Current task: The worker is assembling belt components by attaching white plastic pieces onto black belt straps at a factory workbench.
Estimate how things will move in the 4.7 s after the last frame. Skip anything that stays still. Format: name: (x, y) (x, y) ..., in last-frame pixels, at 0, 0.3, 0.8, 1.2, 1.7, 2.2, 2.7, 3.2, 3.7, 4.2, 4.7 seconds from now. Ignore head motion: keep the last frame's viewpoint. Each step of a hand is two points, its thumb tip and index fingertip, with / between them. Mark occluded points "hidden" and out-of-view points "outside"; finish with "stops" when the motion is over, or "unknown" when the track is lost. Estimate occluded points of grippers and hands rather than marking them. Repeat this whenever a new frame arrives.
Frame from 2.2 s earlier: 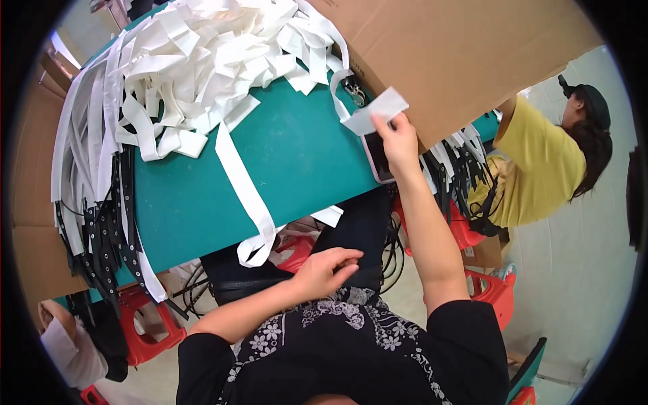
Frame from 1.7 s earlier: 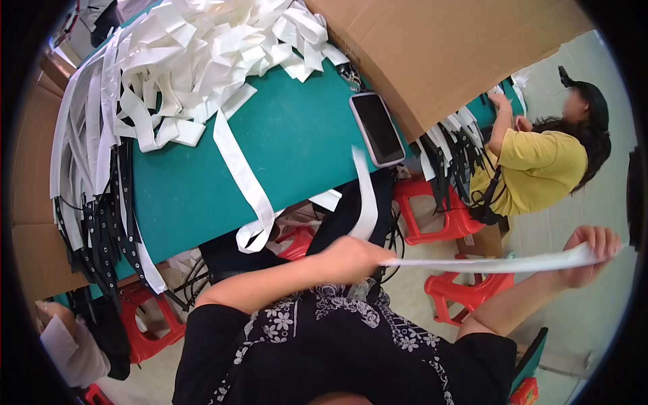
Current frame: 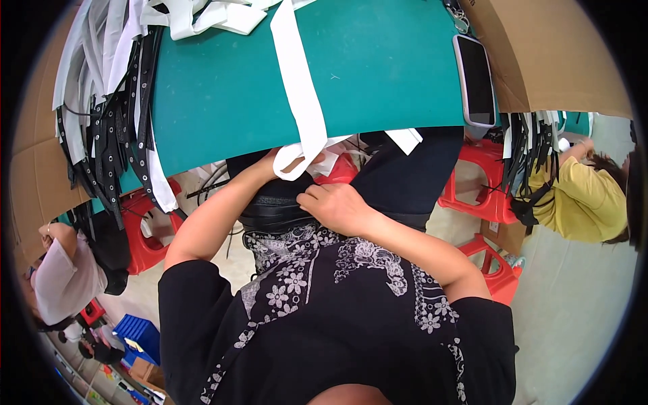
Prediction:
white fabric sleeve: (324, 162) (340, 176) (355, 216) (355, 198) (351, 173) (355, 198) (360, 203) (368, 199) (350, 192) (362, 184) (393, 177)
black belt strap with eyelets: (289, 206) (371, 186) (438, 182) (380, 192) (401, 178) (385, 198) (377, 196) (381, 192) (399, 189) (416, 188) (433, 183)
left hand: (324, 157)/(323, 147) (343, 180)/(359, 169) (360, 221)/(361, 219) (364, 206)/(364, 202) (357, 193)/(355, 190) (359, 202)/(356, 195) (359, 204)/(356, 195) (366, 195)/(364, 190) (367, 182)/(365, 180) (376, 170)/(377, 175) (408, 166)/(412, 164)
right hand: (311, 208)/(312, 202) (418, 182)/(424, 180) (489, 198)/(490, 200) (372, 206)/(369, 168) (412, 199)/(408, 190) (401, 205)/(404, 199) (394, 206)/(400, 202) (398, 197)/(403, 194) (427, 194)/(430, 191) (451, 194)/(450, 194) (456, 182)/(453, 184)

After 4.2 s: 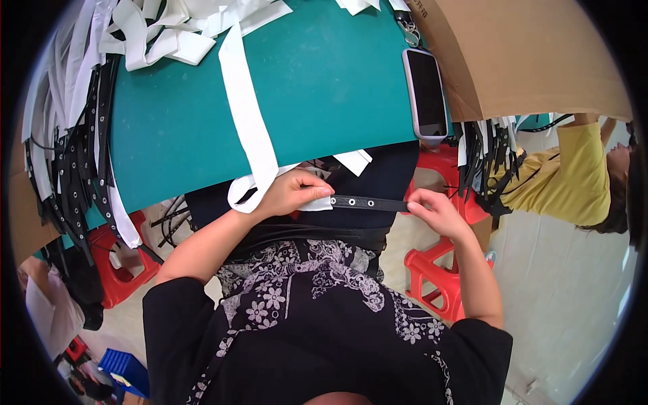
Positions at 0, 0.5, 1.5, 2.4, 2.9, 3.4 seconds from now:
white fabric sleeve: (317, 204) (345, 198) (387, 189) (361, 178) (350, 167) (339, 160)
black belt strap with eyelets: (370, 204) (384, 198) (459, 177) (410, 168) (416, 177) (447, 197)
left hand: (328, 191)/(329, 195) (357, 185)/(362, 183) (403, 162)/(408, 161) (353, 167)/(359, 162) (342, 151)/(340, 155) (329, 148)/(327, 151)
right hand: (405, 205)/(405, 205) (408, 194)/(406, 196) (486, 184)/(503, 167) (429, 179)/(435, 154) (454, 184)/(454, 194) (529, 244)/(525, 238)

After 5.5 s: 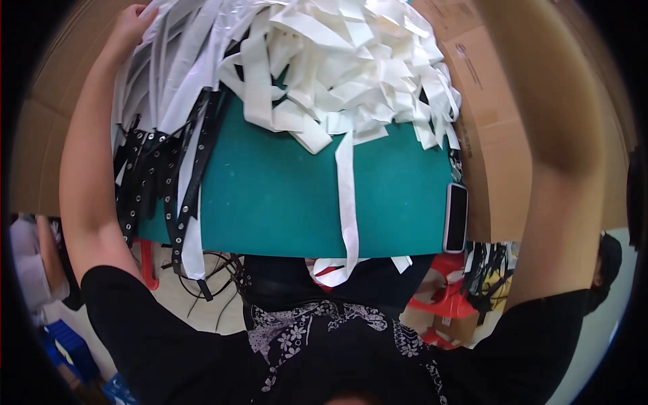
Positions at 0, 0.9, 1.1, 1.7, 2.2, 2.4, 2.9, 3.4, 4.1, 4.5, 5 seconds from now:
long white fabric sleeve: (348, 208) (339, 219) (367, 241) (494, 68) (481, 109) (481, 109) (481, 109) hidden hidden hidden hidden
white fabric sleeve: hidden hidden hidden hidden (400, 148) (410, 199) (386, 297) (315, 252) (328, 255) (350, 295) (358, 271)
black belt strap with eyelets: hidden hidden hidden hidden hidden hidden hidden hidden (379, 276) (379, 293) (381, 268)
left hand: (150, 13)/(144, 13) (329, 213)/(360, 199) (352, 226)/(368, 219) (422, 41)/(407, 26) (397, 146)/(393, 151) (398, 217)/(415, 206) (385, 356)/(409, 361) (315, 268)/(325, 267) (335, 288)/(326, 278) (360, 296)/(349, 298) (356, 275)/(359, 275)

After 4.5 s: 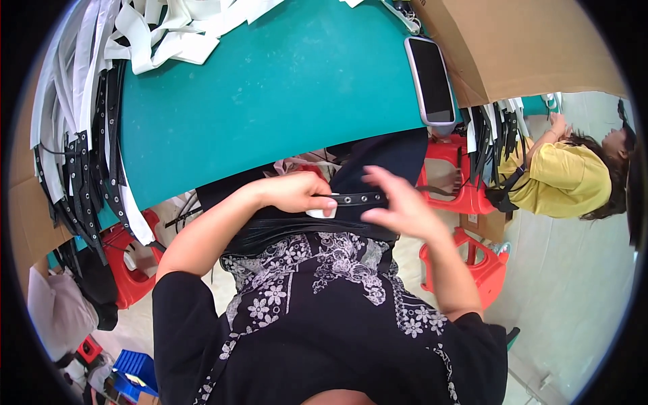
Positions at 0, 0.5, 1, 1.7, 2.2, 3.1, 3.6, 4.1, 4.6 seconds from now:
white fabric sleeve: (320, 211) (318, 178) (326, 189) (331, 191) (332, 201) (335, 208) (340, 196) (344, 192) (333, 184)
black belt strap with eyelets: (356, 199) (350, 167) (357, 185) (360, 172) (354, 200) (346, 188) (351, 178) (373, 192) (386, 191)
left hand: (330, 208)/(322, 215) (316, 183)/(322, 183) (325, 196)/(327, 184) (334, 197)/(328, 192) (332, 213)/(327, 203) (341, 206)/(332, 203) (349, 187)/(350, 188) (349, 186)/(354, 185) (340, 174)/(345, 176)
right hand: (375, 213)/(378, 171) (354, 181)/(357, 184) (341, 197)/(339, 189) (356, 190)/(363, 184) (375, 207)/(382, 201) (351, 197)/(364, 192) (357, 174)/(355, 162) (391, 196)/(403, 195) (429, 201)/(433, 205)

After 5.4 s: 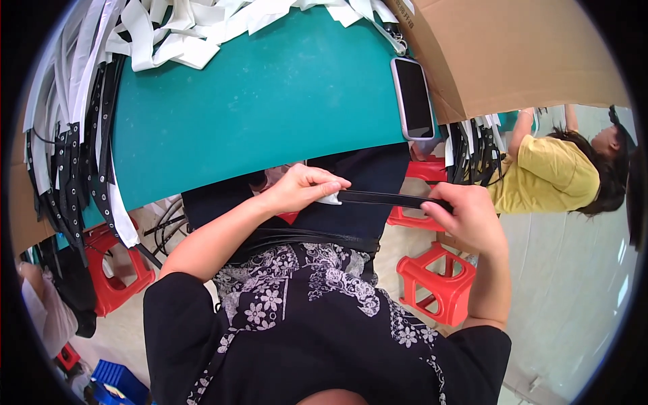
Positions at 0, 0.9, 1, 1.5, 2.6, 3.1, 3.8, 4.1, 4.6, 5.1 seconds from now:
long white fabric sleeve: (407, 5) (407, 5) (407, 5) (407, 5) (407, 5) (407, 5) (407, 5) (407, 5) (407, 5) (409, 41)
white fabric sleeve: (330, 198) (391, 172) (385, 158) (380, 160) hidden hidden hidden hidden hidden hidden
black belt strap with eyelets: (383, 198) (427, 158) (422, 143) (412, 137) (52, 187) hidden hidden hidden hidden hidden
black belt strap with eyelets: hidden hidden hidden hidden hidden hidden (291, 229) (329, 207) (371, 178) (468, 157)
left hand: (338, 187)/(346, 186) (393, 155)/(402, 153) (396, 133)/(403, 134) (390, 136)/(400, 126) unknown
right hand: (428, 205)/(439, 205) (459, 169)/(474, 161) (444, 157)/(456, 145) (442, 143)/(447, 127) unknown

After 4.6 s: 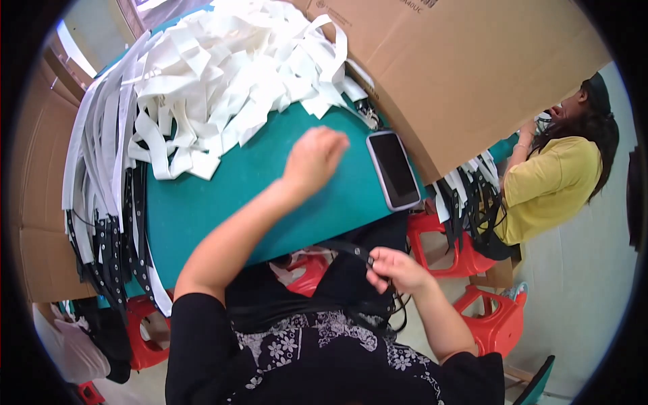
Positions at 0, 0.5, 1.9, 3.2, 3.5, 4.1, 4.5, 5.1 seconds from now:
long white fabric sleeve: (341, 49) (349, 131) (328, 275) (303, 286) (303, 279) (297, 281) (309, 277) (293, 280)
black belt strap with eyelets: (359, 253) (441, 213) (357, 237) (328, 271) (323, 263) (324, 260) (318, 253) (332, 264)
left hand: (344, 154)/(343, 148) (363, 178)/(358, 184) (340, 286)/(343, 261) (329, 298)/(334, 299) (329, 297)/(329, 297) (331, 309)/(321, 297) (322, 296)/(310, 291) (307, 285)/(306, 285)
right hand: (372, 263)/(367, 265) (418, 230)/(420, 212) (346, 275)/(350, 272) (329, 294)/(327, 284) (326, 292)/(320, 278) (316, 294)/(318, 286) (321, 285)/(322, 276) (328, 286)/(328, 267)

